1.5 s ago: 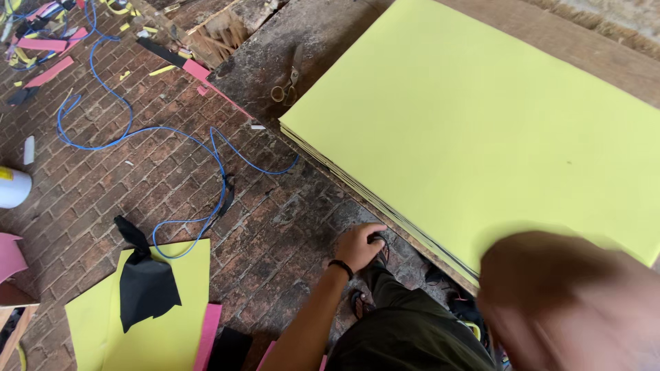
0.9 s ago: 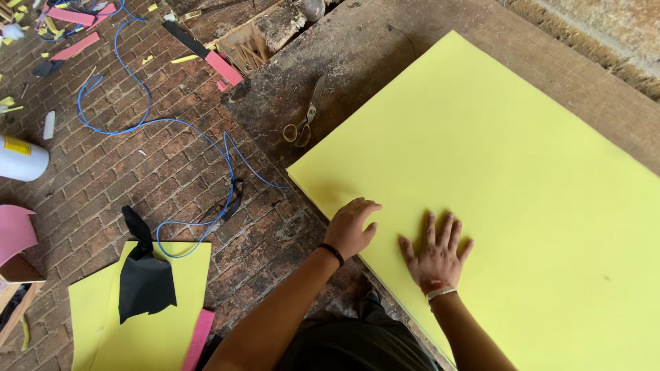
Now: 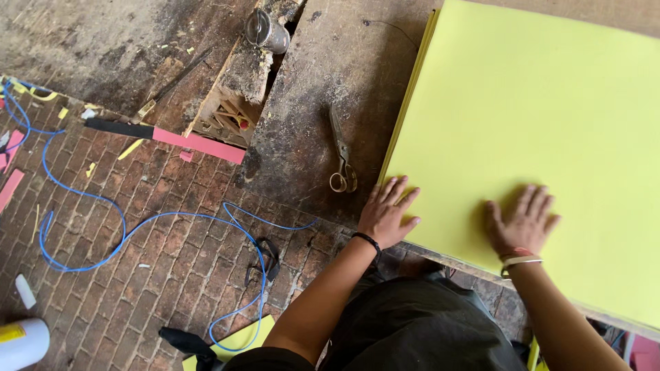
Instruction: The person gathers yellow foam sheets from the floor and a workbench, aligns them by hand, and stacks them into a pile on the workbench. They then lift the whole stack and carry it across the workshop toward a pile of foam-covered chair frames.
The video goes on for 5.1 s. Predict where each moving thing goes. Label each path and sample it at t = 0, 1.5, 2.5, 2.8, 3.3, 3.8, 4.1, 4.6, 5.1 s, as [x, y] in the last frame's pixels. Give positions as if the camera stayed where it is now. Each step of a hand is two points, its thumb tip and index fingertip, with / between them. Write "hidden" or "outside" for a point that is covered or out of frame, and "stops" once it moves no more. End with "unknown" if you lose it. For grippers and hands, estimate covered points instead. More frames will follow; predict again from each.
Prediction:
stack of black-backed yellow foam sheets: [557, 160] [557, 160] [557, 197] [524, 198] [503, 183] [597, 115] [623, 87] [583, 104] [574, 110]
left hand: [417, 218]/[415, 188] [349, 159]/[350, 140] [400, 206]/[410, 212] [355, 210]/[371, 207] [407, 277]/[423, 234] [603, 169]/outside [627, 135]/outside [584, 157]/outside [586, 162]/outside
right hand: [491, 200]/[537, 184] [387, 193]/[430, 170] [449, 320]/[444, 302] [521, 331]/[501, 302] [556, 308]/[531, 291] outside outside outside outside

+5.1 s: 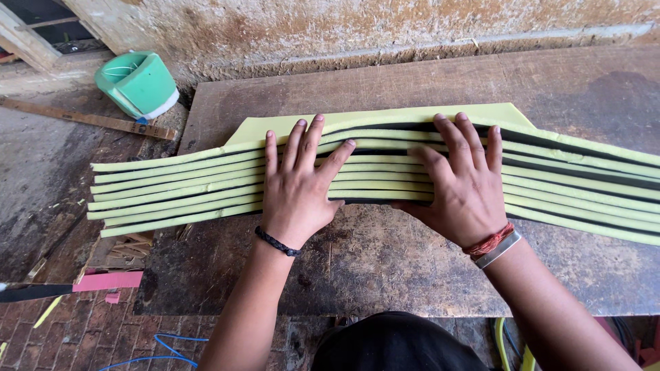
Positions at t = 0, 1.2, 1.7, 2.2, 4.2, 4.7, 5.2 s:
stack of black-backed yellow foam sheets: [382, 160] [378, 174] [390, 102] [405, 200] outside outside outside
left hand: [343, 202]/[353, 140] [333, 225]/[330, 176] [300, 122]/[312, 94] [355, 276]/[374, 247] outside outside outside
right hand: [397, 204]/[417, 149] [397, 234]/[407, 161] [462, 104]/[441, 78] [426, 286]/[423, 267] unknown

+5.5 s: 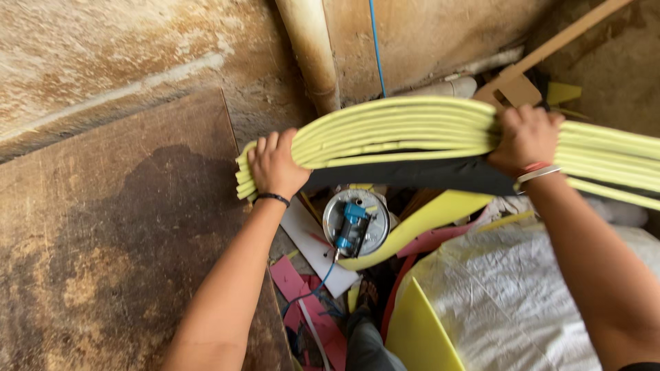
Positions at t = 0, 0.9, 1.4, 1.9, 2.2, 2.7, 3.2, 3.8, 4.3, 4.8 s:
stack of black-backed yellow foam sheets: [443, 149] [400, 121] [400, 121] hidden hidden hidden hidden hidden hidden hidden
left hand: [312, 158]/[296, 130] [270, 212]/[254, 180] [243, 254]/[226, 235] outside outside outside outside outside outside outside
right hand: [497, 142]/[502, 123] [381, 140]/[383, 123] [296, 247]/[295, 232] outside/[107, 368] outside outside outside outside outside outside

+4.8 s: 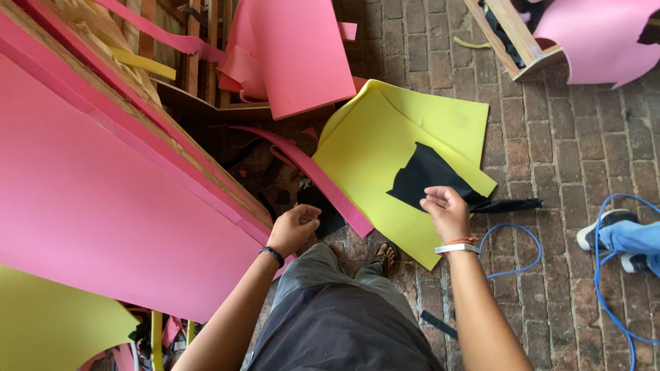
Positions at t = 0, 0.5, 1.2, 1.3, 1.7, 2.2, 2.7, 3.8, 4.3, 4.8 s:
pair of yellow foam sheets: [392, 160] [392, 160] [398, 165] [400, 169] [399, 159] [443, 97] [475, 68] [600, 140] outside outside
left hand: [316, 221]/[317, 210] [318, 179]/[318, 174] [338, 149]/[327, 141] [339, 151]/[332, 148] [368, 153]/[365, 148] [416, 131]/[416, 124] [427, 82]/[440, 73] [567, 140]/[610, 84] outside outside
right hand: [422, 201]/[427, 191] [385, 148]/[387, 145] [384, 183]/[386, 181] [384, 187]/[386, 185] [376, 192]/[383, 192] [416, 152]/[445, 153] [445, 97]/[449, 91] outside outside outside

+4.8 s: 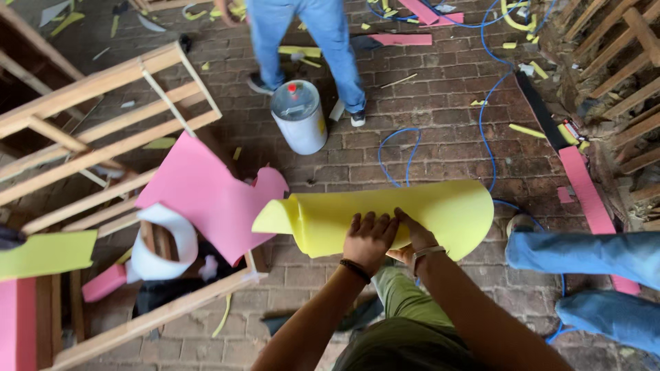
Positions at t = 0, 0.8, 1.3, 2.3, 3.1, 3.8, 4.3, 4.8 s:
pair of yellow foam sheets: [382, 214] outside outside outside outside outside outside outside
left hand: [386, 233]/[392, 217] [377, 37]/[359, 10] outside outside outside outside outside outside
right hand: [398, 208]/[395, 211] outside outside outside outside outside outside outside

